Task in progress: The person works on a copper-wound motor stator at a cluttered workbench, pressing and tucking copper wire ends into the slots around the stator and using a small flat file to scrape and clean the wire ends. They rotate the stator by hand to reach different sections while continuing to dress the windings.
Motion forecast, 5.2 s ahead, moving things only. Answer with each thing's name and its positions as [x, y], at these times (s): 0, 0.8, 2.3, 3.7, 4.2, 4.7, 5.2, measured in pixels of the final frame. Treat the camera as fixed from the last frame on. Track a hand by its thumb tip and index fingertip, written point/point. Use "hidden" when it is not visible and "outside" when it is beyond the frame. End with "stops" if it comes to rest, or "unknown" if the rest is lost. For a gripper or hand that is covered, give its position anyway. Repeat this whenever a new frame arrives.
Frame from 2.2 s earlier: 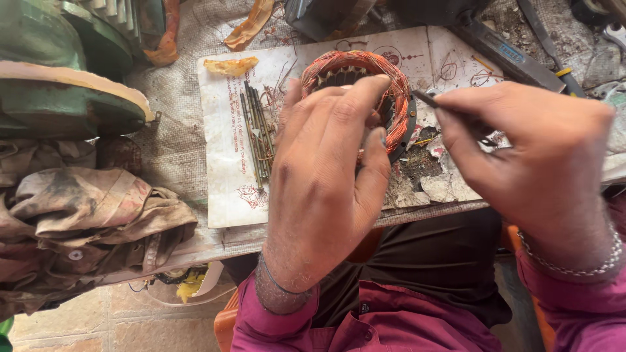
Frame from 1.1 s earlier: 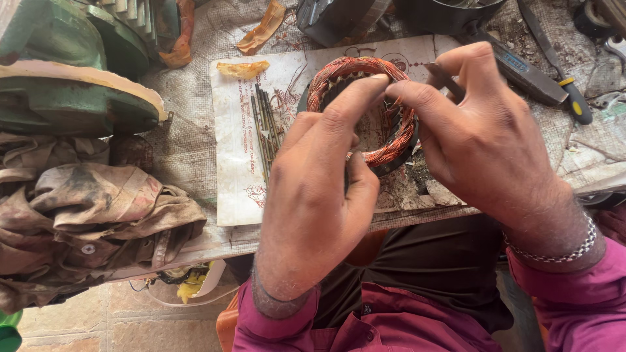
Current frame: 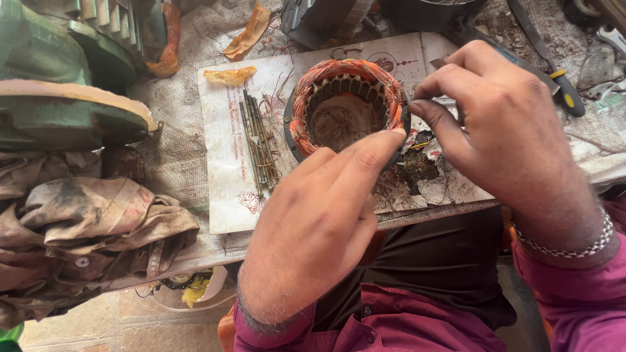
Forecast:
small flat metal file: [442, 68] [462, 86] [410, 160] [446, 93] [446, 89] [444, 90] [444, 99]
left hand: [367, 198]/[394, 124] [377, 181]/[396, 125] [357, 187]/[362, 144] [381, 168]/[381, 147] [377, 170]/[387, 152] [376, 177]/[383, 153] [369, 186]/[383, 152]
right hand: [415, 106]/[424, 91] [418, 121]/[411, 108] [395, 212]/[409, 185] [414, 143]/[421, 121] [409, 141]/[418, 117] [422, 126]/[417, 113] [414, 135]/[415, 114]

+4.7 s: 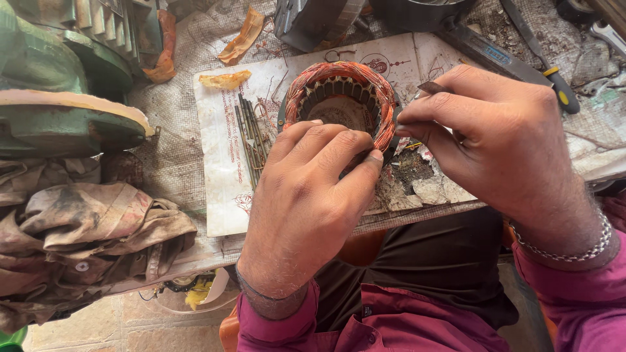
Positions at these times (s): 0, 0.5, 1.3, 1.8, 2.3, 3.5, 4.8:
small flat metal file: [434, 90] [435, 100] [439, 97] [406, 144] [406, 142] [404, 160] hidden
left hand: [368, 178]/[375, 154] [361, 188]/[374, 153] [353, 188]/[373, 153] [358, 182]/[372, 152] [356, 184]/[373, 153] [357, 185]/[366, 160] [408, 161]/[376, 118]
right hand: [414, 127]/[408, 114] [406, 136]/[407, 115] [404, 144]/[408, 113] [368, 183]/[388, 153] [368, 177]/[385, 153] [404, 175]/[380, 162] [433, 101]/[430, 43]

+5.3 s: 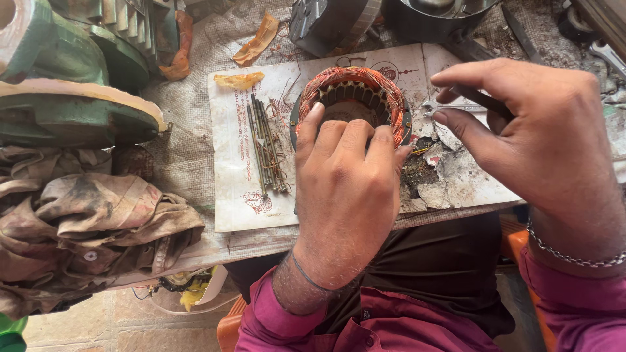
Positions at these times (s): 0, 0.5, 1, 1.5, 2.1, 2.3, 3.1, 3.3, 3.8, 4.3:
small flat metal file: [481, 100] [459, 147] [474, 118] [436, 143] [431, 147] [430, 147] [429, 160] [426, 174] hidden hidden
left hand: [405, 151]/[386, 142] [385, 169]/[377, 150] [399, 162]/[393, 141] [394, 171]/[412, 142] [399, 169]/[408, 153] [395, 168]/[395, 153] [386, 172]/[381, 166] [384, 173]/[381, 164] [386, 173]/[382, 159] [358, 186]/[373, 161]
right hand: [435, 115]/[442, 71] [420, 176]/[416, 133] [436, 137]/[429, 118] [416, 154]/[415, 133] [421, 155]/[413, 136] [421, 153]/[413, 137] [416, 159]/[414, 142] [412, 172]/[406, 151] [422, 173]/[397, 152] [411, 175]/[401, 157]

